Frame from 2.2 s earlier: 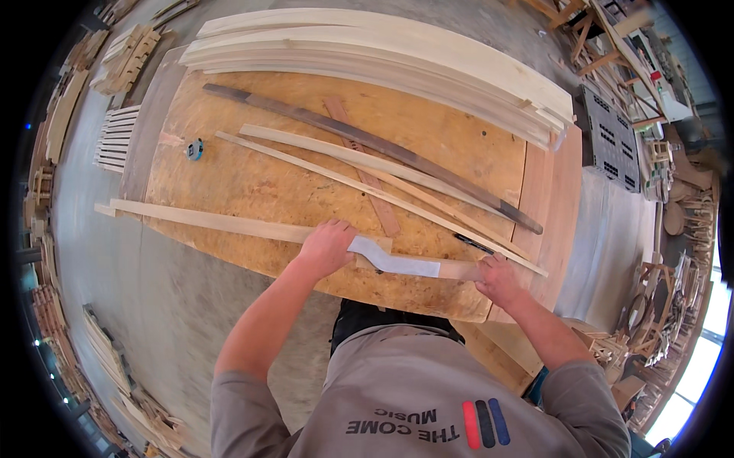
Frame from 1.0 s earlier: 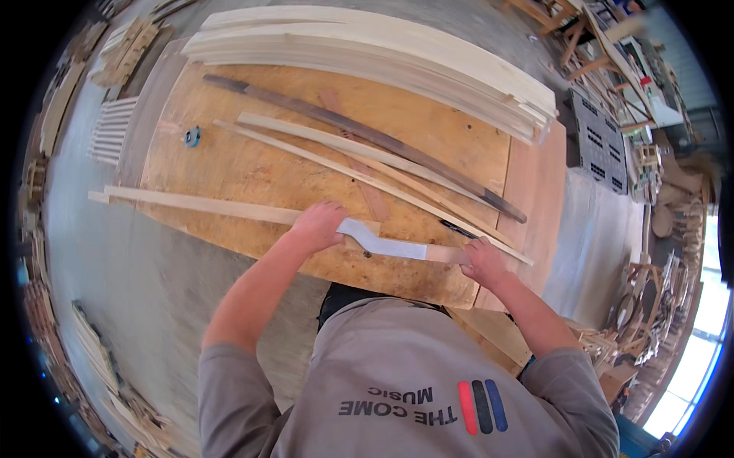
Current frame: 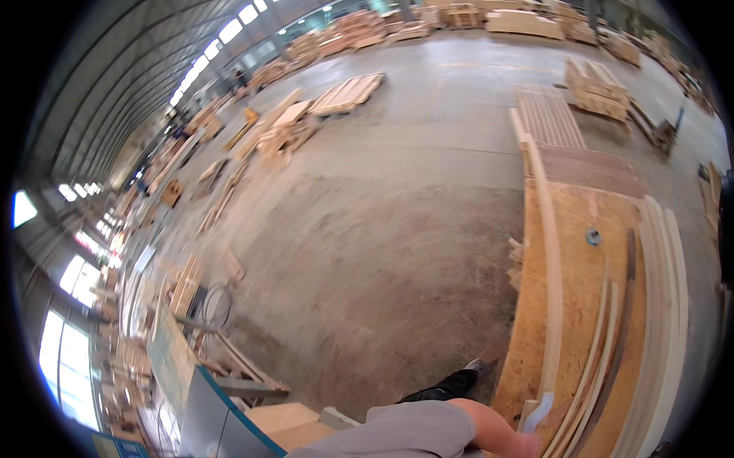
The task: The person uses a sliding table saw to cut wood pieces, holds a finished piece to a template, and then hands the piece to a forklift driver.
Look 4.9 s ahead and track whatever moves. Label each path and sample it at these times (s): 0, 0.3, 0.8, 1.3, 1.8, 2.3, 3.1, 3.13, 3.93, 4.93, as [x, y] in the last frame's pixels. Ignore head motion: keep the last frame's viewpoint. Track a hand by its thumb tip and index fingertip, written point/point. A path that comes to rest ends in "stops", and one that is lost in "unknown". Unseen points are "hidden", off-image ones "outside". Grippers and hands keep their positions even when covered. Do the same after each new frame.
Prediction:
curved wood piece with white paper template: [531, 428] [538, 421] [540, 419] [536, 422] [505, 445] [501, 443] [452, 347] [447, 340] [341, 330] [366, 204]
left hand: [514, 454]/[519, 450] [525, 445]/[530, 441] [525, 444]/[528, 440] [524, 447]/[526, 443] [505, 445]/[509, 442] [504, 442]/[509, 439] [450, 339]/[454, 339] [444, 330]/[449, 330] [352, 338]/[346, 345] [375, 204]/[371, 213]
right hand: outside outside outside outside outside outside [451, 401]/[466, 401] [449, 392]/[465, 391] [451, 281]/[452, 285] [448, 149]/[451, 151]

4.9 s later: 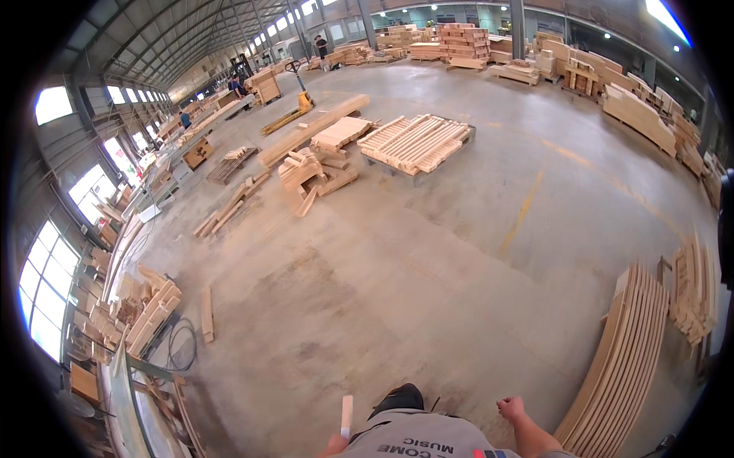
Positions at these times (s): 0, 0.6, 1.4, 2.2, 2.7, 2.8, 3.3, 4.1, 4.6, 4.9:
curved wood piece with white paper template: [345, 426] [434, 244] [466, 198] [469, 137] [442, 98] [433, 90] [422, 98] [374, 83] [363, 88] [341, 79]
thin-framed eyeglasses: hidden hidden hidden [480, 42] [481, 80] [486, 87] [444, 78] [415, 76] [380, 68] [382, 73]
left hand: [353, 438]/[346, 440] [436, 252]/[427, 252] [475, 202]/[469, 206] [476, 136]/[471, 140] [447, 97]/[443, 101] [436, 90]/[432, 93] [430, 96]/[428, 100] [378, 83]/[376, 84] [369, 87]/[367, 88] [344, 78]/[342, 80]
right hand: [497, 404]/[497, 408] [544, 308]/[543, 314] [542, 49]/[537, 45] [481, 43]/[482, 42] [483, 81]/[485, 82] [487, 88]/[490, 90] [447, 78]/[449, 79] [415, 77]/[416, 78] [382, 68]/[383, 69] [382, 72]/[384, 73]

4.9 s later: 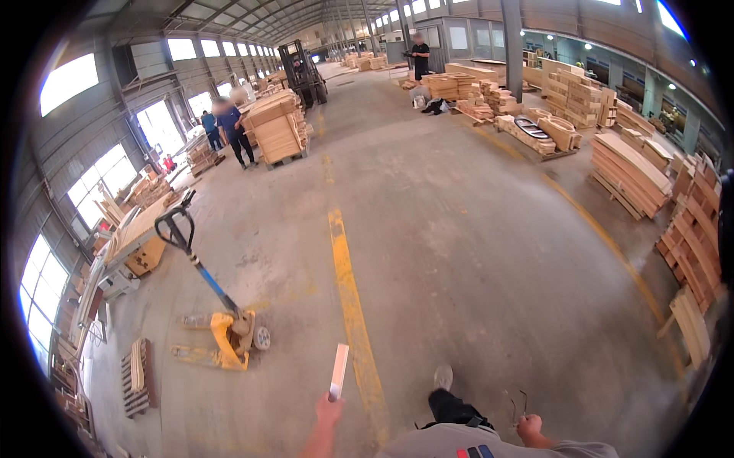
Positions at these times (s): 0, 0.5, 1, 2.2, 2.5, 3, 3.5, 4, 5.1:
curved wood piece with white paper template: [336, 387] [351, 347] [332, 229] [348, 134] [353, 152] [352, 136] [352, 119] [356, 119] [354, 105]
thin-framed eyeglasses: [518, 410] [445, 245] [451, 231] [427, 154] [401, 124] [398, 120] [394, 115] [385, 100] [378, 91]
left hand: [342, 401]/[334, 400] [367, 365]/[359, 369] [336, 234]/[329, 236] [350, 135]/[347, 137] [358, 151]/[352, 155] [355, 136]/[351, 139] [355, 118]/[353, 122] [358, 118]/[355, 121] [355, 104]/[354, 106]
right hand: [520, 418]/[520, 424] [452, 251]/[456, 259] [452, 233]/[453, 240] [424, 155]/[426, 158] [402, 125]/[404, 127] [399, 120]/[400, 122] [394, 114]/[395, 117] [387, 100]/[387, 101] [379, 91]/[381, 92]

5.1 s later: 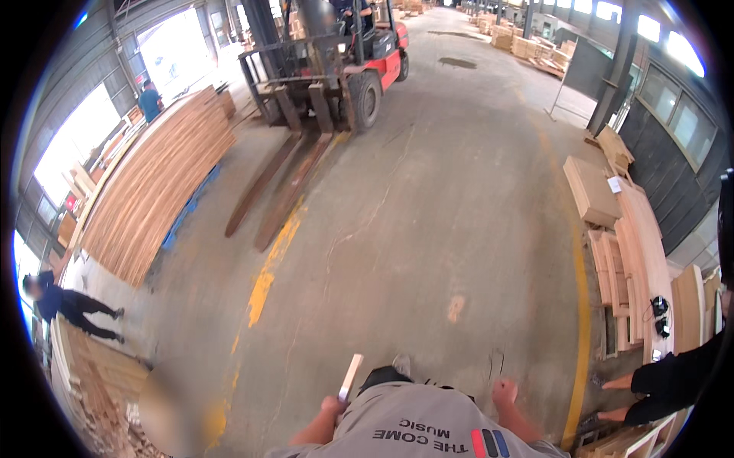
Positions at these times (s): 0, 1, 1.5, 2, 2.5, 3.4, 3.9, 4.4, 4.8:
curved wood piece with white paper template: [344, 390] [387, 262] [386, 156] [397, 146] [393, 102] [369, 30] stops
thin-framed eyeglasses: [495, 368] [483, 177] [486, 183] [466, 115] [459, 112] [385, 35] [374, 34] stops
left hand: [348, 403]/[340, 402] [387, 265]/[383, 273] [390, 159]/[383, 163] [401, 147]/[398, 151] [396, 101]/[392, 105] [369, 33]/[368, 28] stops
right hand: [497, 381]/[498, 389] [489, 185]/[491, 192] [488, 185]/[488, 190] [469, 117]/[471, 121] [460, 114]/[461, 116] [391, 35]/[391, 34] [377, 34]/[377, 33] stops

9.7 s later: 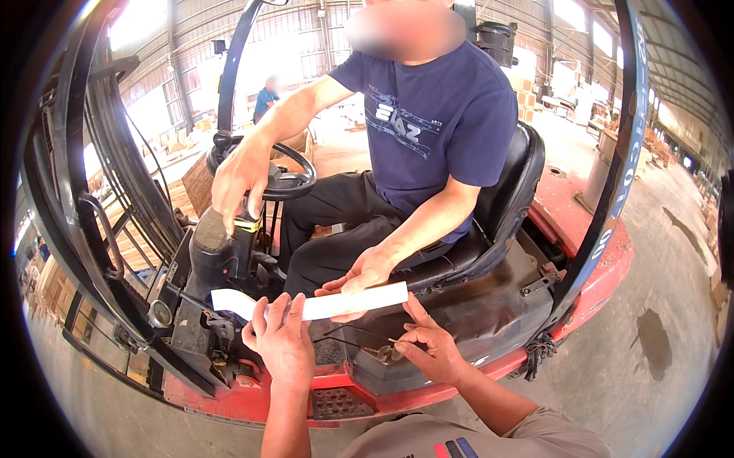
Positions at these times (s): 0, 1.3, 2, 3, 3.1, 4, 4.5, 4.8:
left hand: [301, 323]/[298, 299] [297, 327]/[295, 303] [299, 329]/[296, 305] [298, 333]/[296, 308] [297, 334]/[295, 309] [303, 337]/[300, 311] stops

